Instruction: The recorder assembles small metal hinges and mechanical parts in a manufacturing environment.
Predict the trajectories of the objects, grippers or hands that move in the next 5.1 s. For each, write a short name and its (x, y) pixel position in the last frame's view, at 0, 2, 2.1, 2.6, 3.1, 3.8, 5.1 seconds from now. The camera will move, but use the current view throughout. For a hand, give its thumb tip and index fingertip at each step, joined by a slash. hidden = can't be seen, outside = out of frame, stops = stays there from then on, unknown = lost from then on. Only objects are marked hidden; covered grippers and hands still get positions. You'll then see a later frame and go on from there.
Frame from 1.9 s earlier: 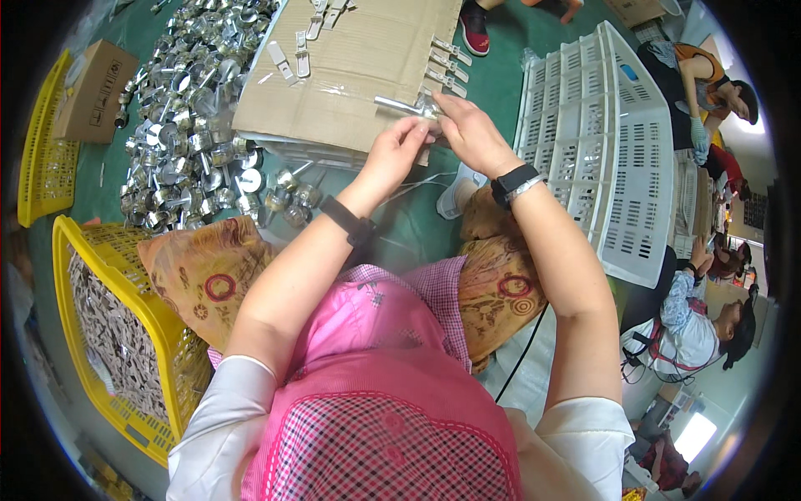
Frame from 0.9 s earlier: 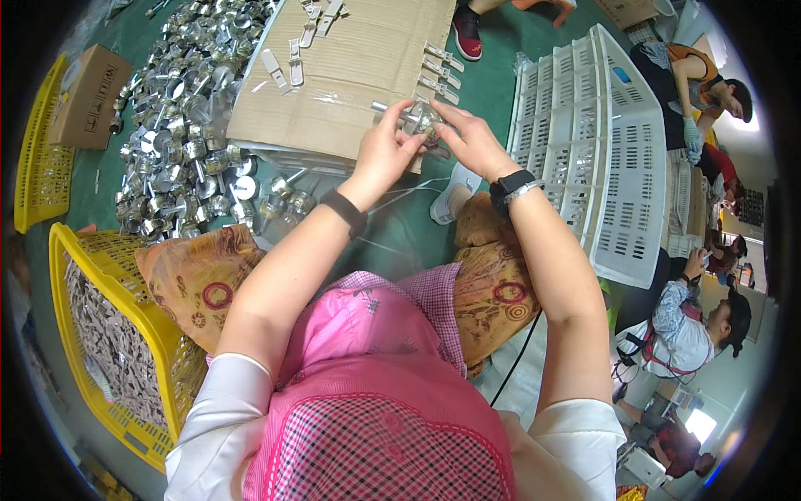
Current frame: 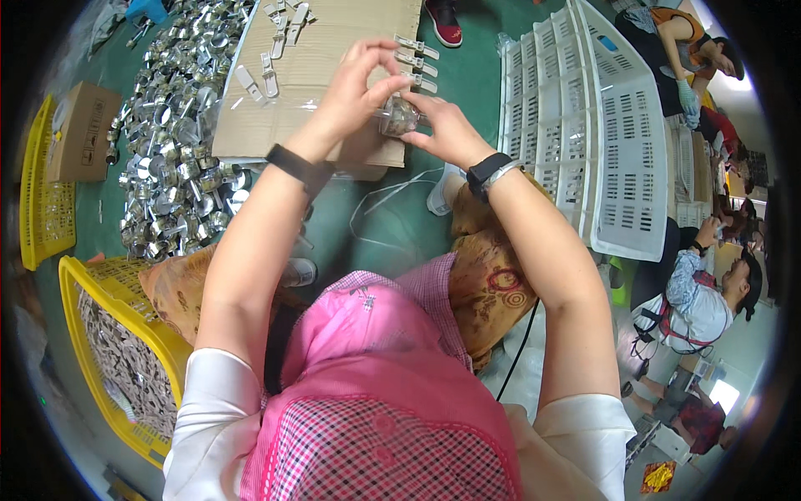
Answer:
metal cylinder with shaft: (398, 118) (401, 110) (403, 109) (408, 97) (409, 81) (408, 66) (420, 74)
left hand: (406, 98)/(398, 81) (390, 135)/(380, 94) (394, 132)/(385, 90) (398, 120)/(400, 76) (410, 96)/(410, 70) (414, 77)/(401, 55) (409, 88)/(398, 59)
right hand: (406, 135)/(404, 98) (415, 130)/(413, 90) (415, 129)/(412, 89) (417, 108)/(407, 78) (423, 89)/(420, 78) (425, 77)/(416, 50) (421, 98)/(410, 50)

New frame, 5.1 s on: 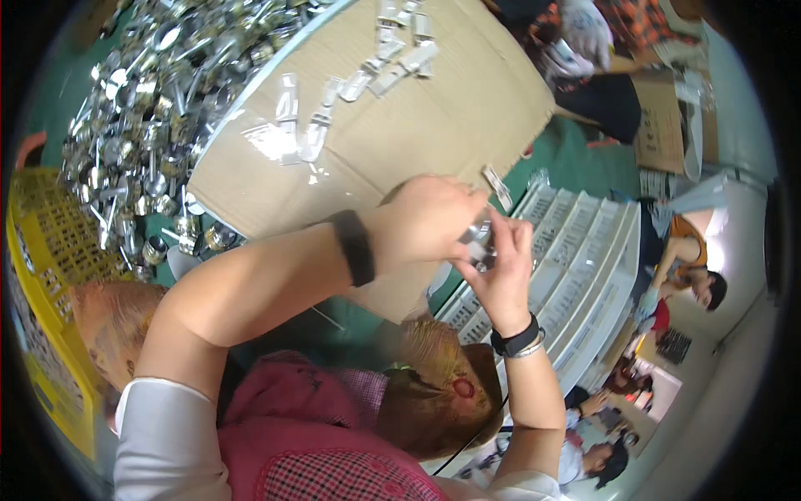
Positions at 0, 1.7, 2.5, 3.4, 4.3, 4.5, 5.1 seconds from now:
metal cylinder with shaft: (479, 244) (441, 280) stops
light gray hinge clip: (498, 188) (510, 167) hidden (494, 169) (508, 177) stops
light gray hinge clip: (476, 203) (476, 203) (476, 203) (476, 203) (485, 202) (501, 186) (485, 191)
left hand: (459, 252)/(471, 206) (432, 303)/(450, 242) (428, 303)/(439, 247) (427, 303)/(441, 247) (427, 298)/(448, 242) (428, 298)/(446, 242) (427, 299)/(442, 246)
right hand: (460, 261)/(491, 210) (520, 181)/(511, 181) unknown

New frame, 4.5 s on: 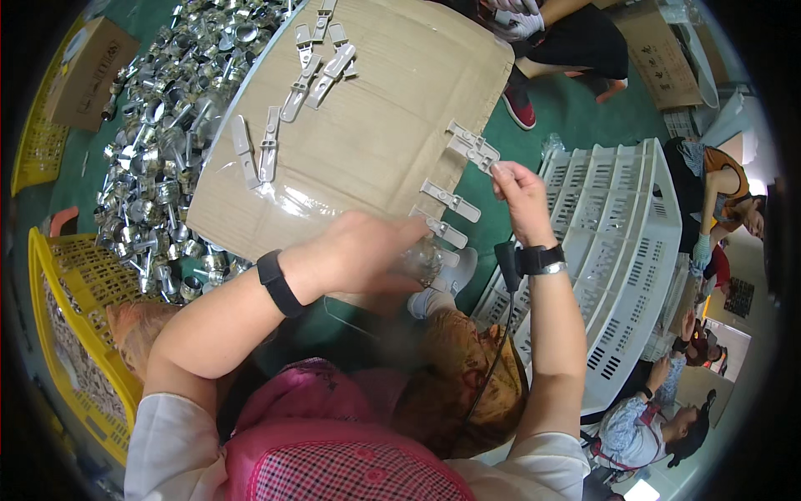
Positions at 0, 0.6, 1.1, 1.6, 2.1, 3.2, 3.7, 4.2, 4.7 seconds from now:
metal cylinder with shaft: (419, 262) (421, 260) (420, 261) (422, 259) (423, 257) (419, 269) (394, 300) (387, 320) (385, 317)
light gray hinge clip: (474, 155) (461, 165) (456, 168) (466, 169) stops
left hand: (412, 286)/(423, 225) (411, 286)/(421, 230) (412, 287)/(422, 227) (412, 285)/(423, 224) (414, 284)/(425, 225) (405, 296)/(420, 240) (382, 317)/(407, 278) (366, 331)/(394, 303) (367, 332)/(394, 300)
right hand: (497, 167)/(488, 171) (479, 172)/(469, 180) (471, 175)/(464, 186) (467, 209)/(463, 206) (474, 199)/(468, 204) (462, 199)/(458, 209) (422, 293)/(427, 270) (447, 275)/(453, 264) (443, 279)/(441, 272)

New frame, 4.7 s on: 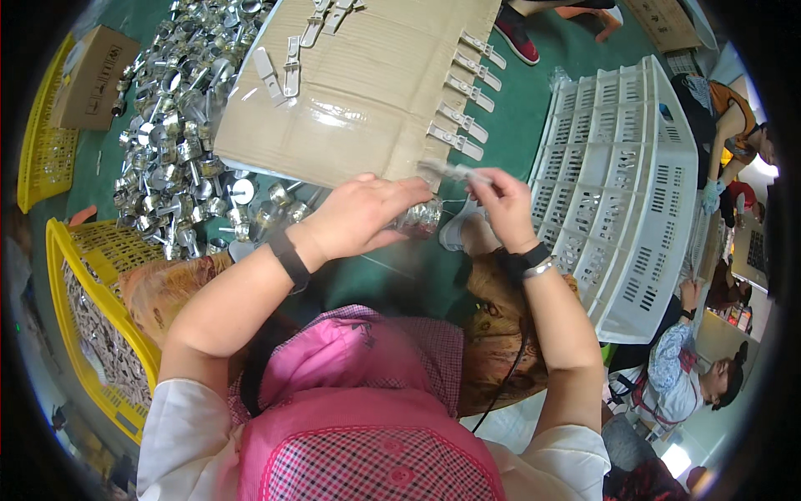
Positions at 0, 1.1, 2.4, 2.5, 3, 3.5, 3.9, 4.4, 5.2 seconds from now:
metal cylinder with shaft: (421, 217) (423, 218) hidden hidden (423, 216) (425, 216) (426, 215) (432, 197) (446, 161)
right hand: (473, 181)/(471, 175) (462, 177)/(458, 185) (479, 155)/(475, 162) (478, 155)/(474, 162) (476, 153)/(472, 160) (474, 153)/(472, 163) (478, 156)/(473, 165) (432, 227)/(442, 182) (456, 186)/(459, 143)

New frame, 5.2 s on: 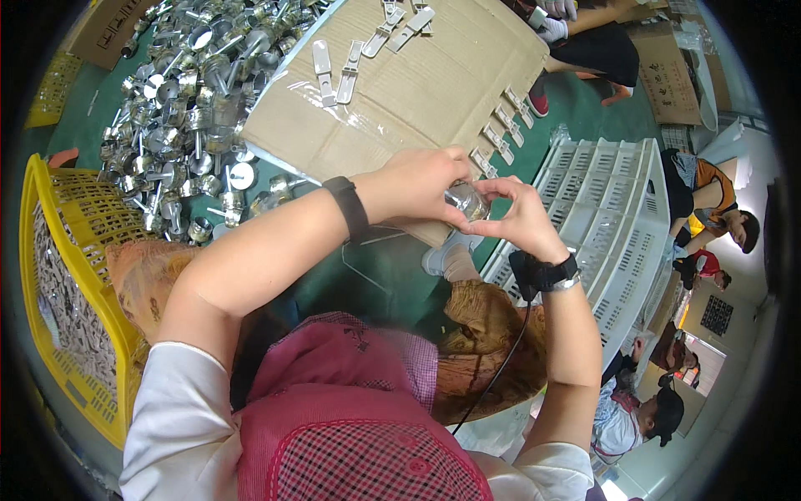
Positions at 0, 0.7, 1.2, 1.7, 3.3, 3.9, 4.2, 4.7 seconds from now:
metal cylinder with shaft: (466, 203) (476, 189) (485, 175) (491, 159) (511, 123) (522, 112) (522, 108) (527, 103)
left hand: (459, 221)/(462, 184) (474, 207)/(472, 161) (483, 187)/(468, 157) (494, 174)/(483, 139) (506, 141)/(502, 105) (517, 126)/(504, 91) (517, 120)/(500, 89) (505, 119)/(516, 69)
right hand: (470, 228)/(479, 189) (480, 218)/(495, 180) (489, 208)/(504, 160) (497, 183)/(503, 146) (512, 151)/(517, 108) (520, 134)/(522, 96) (521, 143)/(535, 93) (524, 120)/(533, 86)

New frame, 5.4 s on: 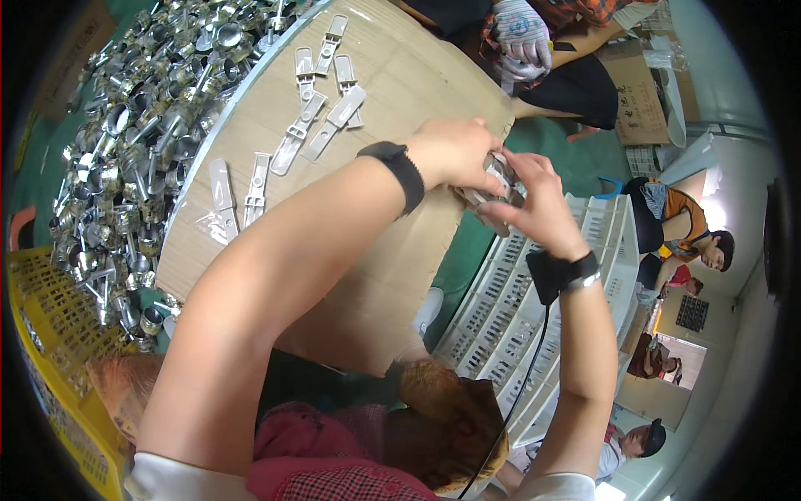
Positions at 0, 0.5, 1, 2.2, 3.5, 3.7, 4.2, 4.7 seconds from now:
metal cylinder with shaft: (498, 182) (494, 158) (512, 158) (401, 329) (392, 336) (401, 329) (421, 303) (442, 272)
left hand: (497, 190)/(491, 153) (508, 159)/(494, 133) (528, 172)/(505, 131) (414, 356)/(408, 290) (400, 355)/(390, 297) (405, 350)/(398, 292) (429, 318)/(412, 271) (444, 294)/(427, 241)
right hand: (489, 212)/(505, 158) (482, 182)/(515, 130) (506, 186)/(525, 143) (400, 356)/(424, 322) (391, 369)/(411, 318) (402, 362)/(417, 312) (423, 335)/(435, 280) (440, 314)/(453, 250)

